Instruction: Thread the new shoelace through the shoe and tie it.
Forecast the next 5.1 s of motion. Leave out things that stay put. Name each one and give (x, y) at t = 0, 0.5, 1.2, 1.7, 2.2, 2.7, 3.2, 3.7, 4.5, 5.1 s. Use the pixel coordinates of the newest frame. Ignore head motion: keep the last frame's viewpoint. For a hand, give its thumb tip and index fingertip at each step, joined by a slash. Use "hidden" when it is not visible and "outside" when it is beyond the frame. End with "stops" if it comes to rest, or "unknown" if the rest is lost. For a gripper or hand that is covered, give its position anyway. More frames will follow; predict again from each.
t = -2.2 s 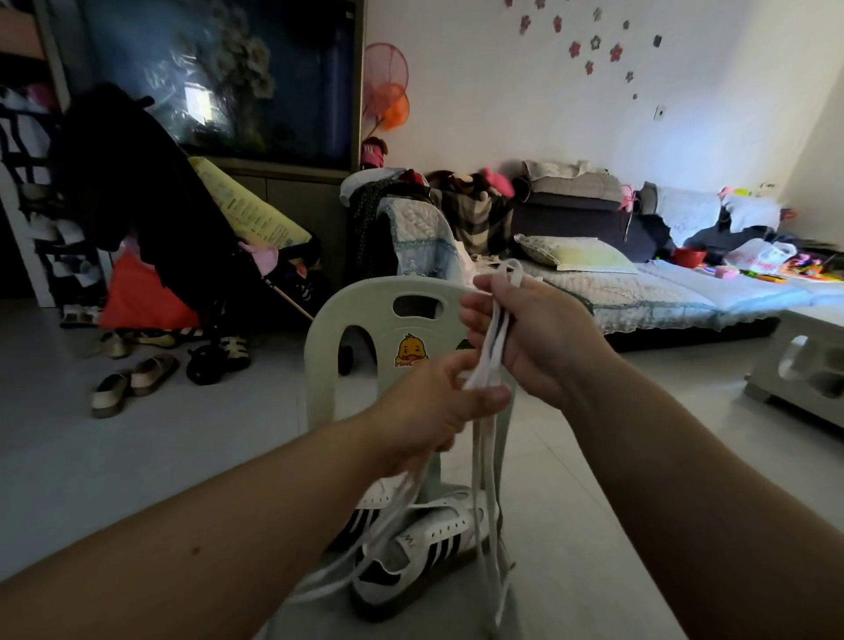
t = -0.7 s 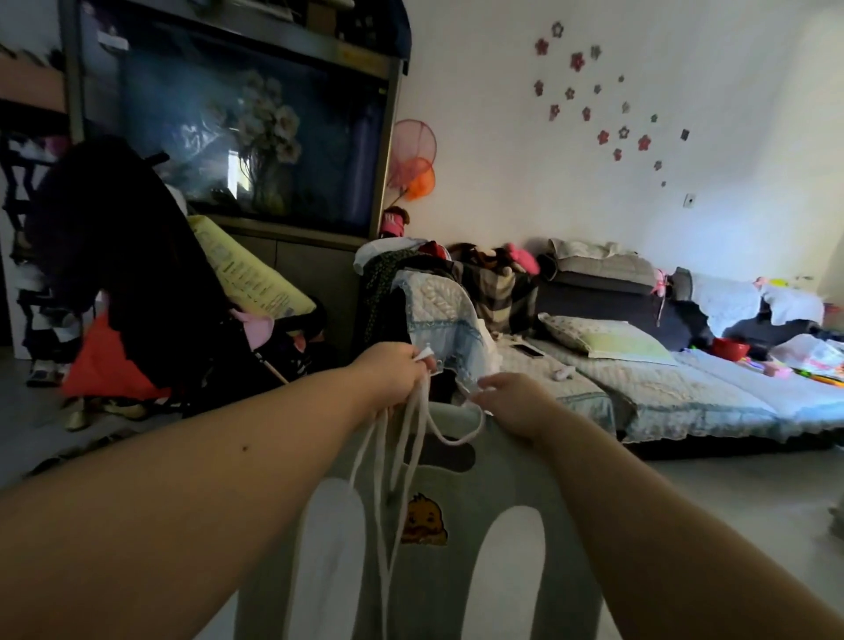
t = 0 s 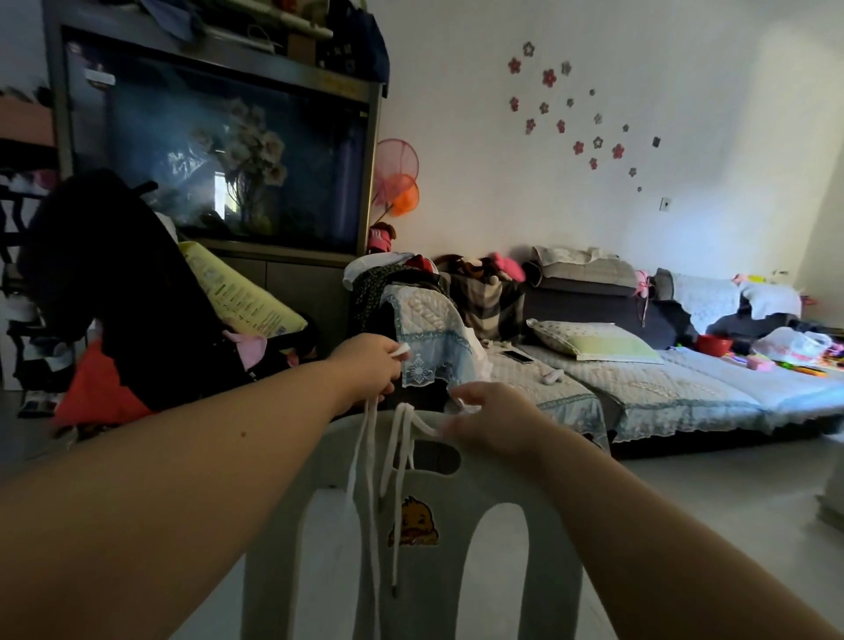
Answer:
white shoelace: (402, 435) (409, 440) (409, 463) stops
white shoelace: (369, 475) (345, 492) (375, 583) outside outside outside outside outside outside outside
left hand: (394, 360)/(412, 359) (386, 395)/(406, 388) (422, 399)/(450, 409) outside outside outside outside outside outside outside
right hand: (437, 422)/(445, 389) (456, 419)/(430, 391) (408, 442)/(399, 447) (740, 595)/outside outside outside outside outside outside outside

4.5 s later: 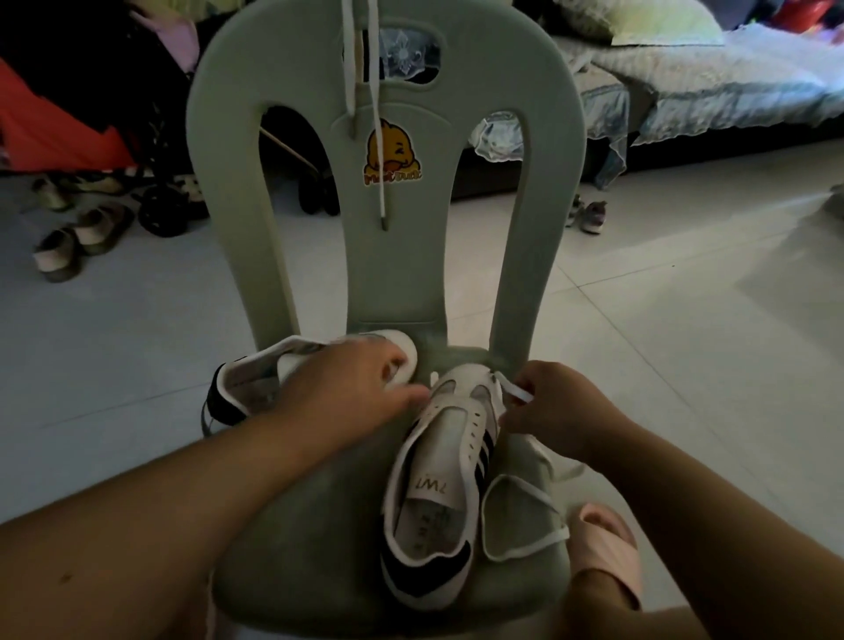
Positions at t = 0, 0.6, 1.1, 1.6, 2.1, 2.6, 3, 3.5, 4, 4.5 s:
white shoelace: (527, 495) (514, 498) (503, 508) hidden hidden hidden (521, 492) (528, 496) (520, 496) (506, 479)
white sneaker with black stripes: (442, 478) (442, 478) (442, 478) (442, 478) (442, 478) (442, 478) (442, 478) (430, 486) (358, 451) (366, 459)
white sneaker with black stripes: (290, 376) (300, 395) (1, 470) (77, 450) (154, 429) (234, 408) stops
left hand: (428, 387)/(411, 358) (266, 342)/(258, 361) outside unknown
right hand: (499, 413)/(505, 406) (457, 402)/(464, 395) (432, 419)/(440, 416) unknown

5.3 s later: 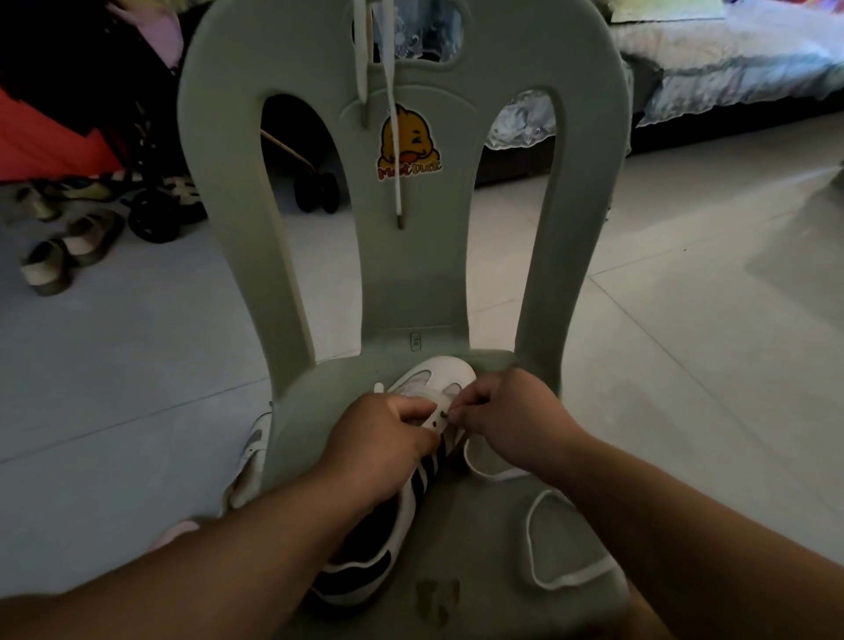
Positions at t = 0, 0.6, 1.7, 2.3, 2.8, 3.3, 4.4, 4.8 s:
white shoelace: (541, 499) (533, 515) (534, 540) (522, 533) (527, 515) (528, 517) (546, 448) (538, 443)
white sneaker with black stripes: (396, 486) (396, 488) (413, 490) (400, 494) (408, 496) (400, 494) (407, 496) (409, 494)
left hand: (432, 426)/(432, 388) (427, 413)/(456, 414) (409, 397)/(408, 414) (392, 369)/(385, 383) (414, 413)/(387, 418) (391, 396)/(392, 399) (394, 408)/(405, 397) (388, 394)/(399, 397)
right hand: (451, 406)/(443, 414) (447, 419)/(443, 411) (455, 426)/(440, 383) (383, 389)/(373, 388) (400, 373)/(396, 371) (396, 390)/(383, 377) (414, 410)/(405, 415) (412, 410)/(407, 414)

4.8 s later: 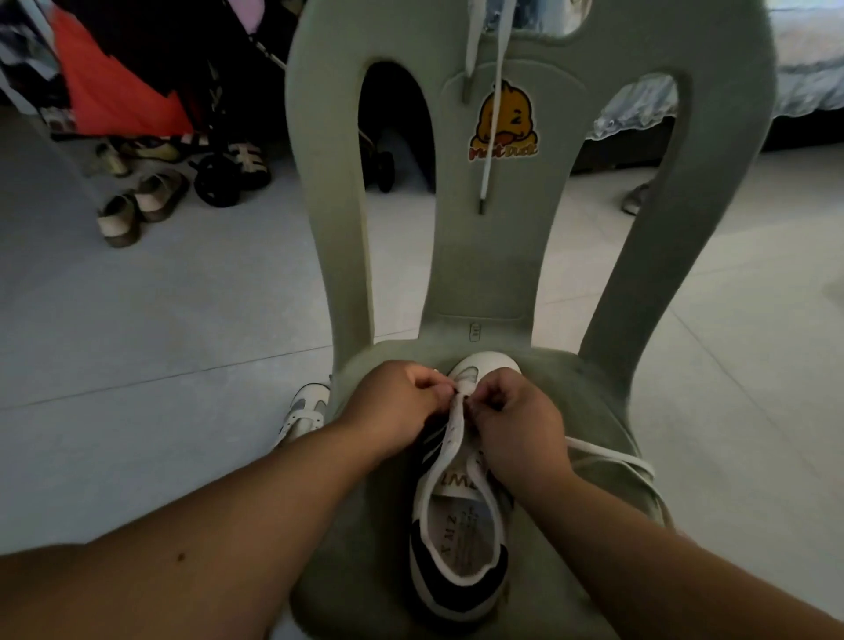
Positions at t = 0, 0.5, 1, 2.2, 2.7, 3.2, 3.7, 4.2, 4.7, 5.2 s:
white shoelace: (609, 455) (621, 461) (596, 545) (622, 454) (377, 365) (572, 473) (557, 471) (539, 470) (596, 548) (387, 385)
left hand: (451, 383)/(461, 387) (466, 385)/(467, 394) (461, 375)/(456, 379) (451, 357)/(459, 357) (258, 287)/(268, 282) (439, 402)/(440, 363) (445, 385)/(446, 386) (443, 387)/(434, 403) (442, 394)/(443, 405) (283, 363)/(284, 377)
right hand: (473, 402)/(471, 406) (475, 400)/(477, 390) (448, 424)/(449, 383) (445, 410)/(453, 371) (445, 418)/(453, 378) (505, 406)/(503, 405) (490, 410)/(492, 410) (491, 405)/(488, 411) (435, 422)/(428, 379) (448, 418)/(445, 383)

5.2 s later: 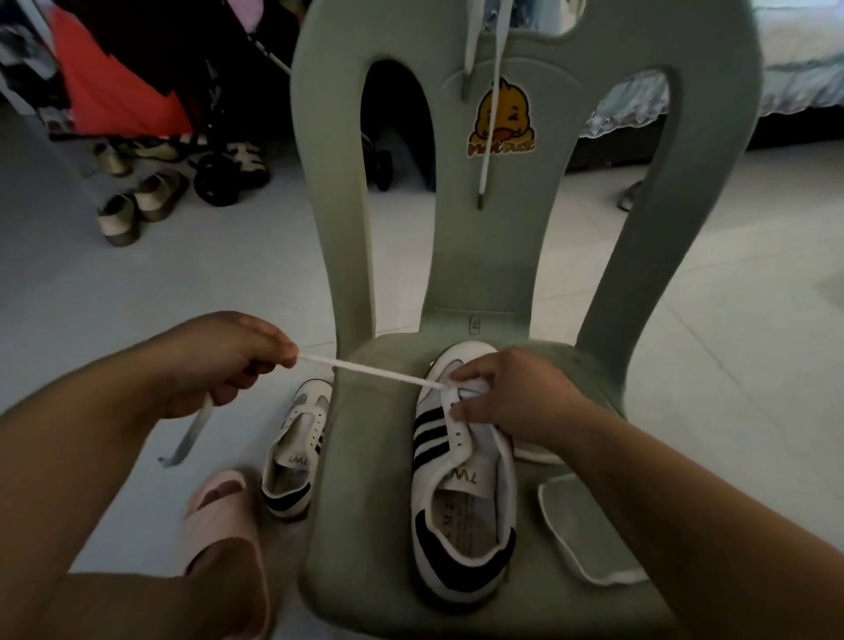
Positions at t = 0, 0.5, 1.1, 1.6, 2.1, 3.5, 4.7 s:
white shoelace: (389, 375) (550, 459) (551, 458) (553, 461) (567, 341) (624, 383) (426, 367)
left hand: (288, 353)/(289, 367) (415, 411)/(391, 427) (461, 372)/(438, 393) (414, 362)/(421, 372) (441, 148)/(405, 231) unknown
right hand: (448, 406)/(445, 373) (496, 398)/(521, 421) (484, 389)/(499, 408) (489, 391)/(504, 410) (602, 221)/(616, 278) unknown

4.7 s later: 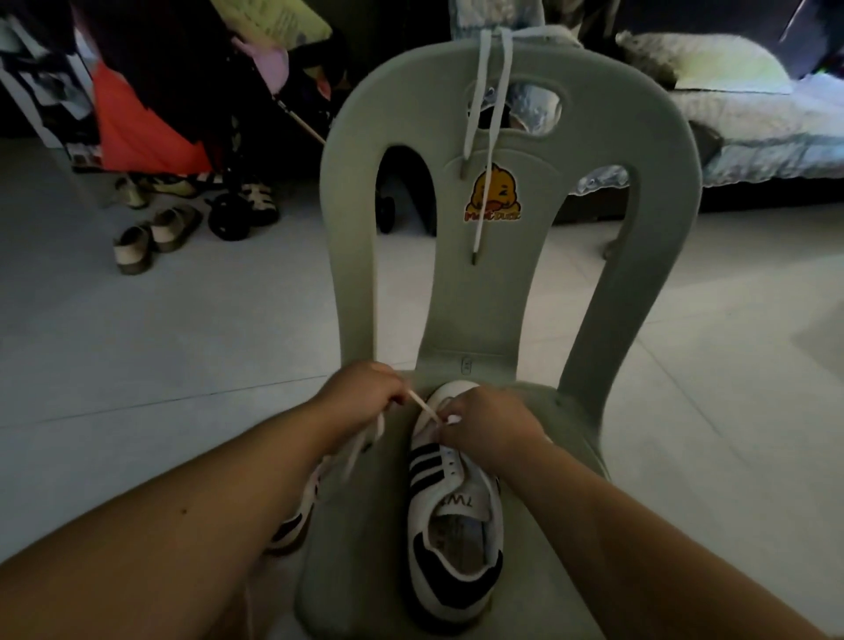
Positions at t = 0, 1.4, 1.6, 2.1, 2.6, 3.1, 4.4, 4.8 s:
white shoelace: (422, 404) outside outside (737, 180) (422, 394) (520, 511) (544, 408) (631, 279)
white sneaker with black stripes: (454, 501) hidden hidden hidden hidden (456, 510) (519, 617) (519, 617)

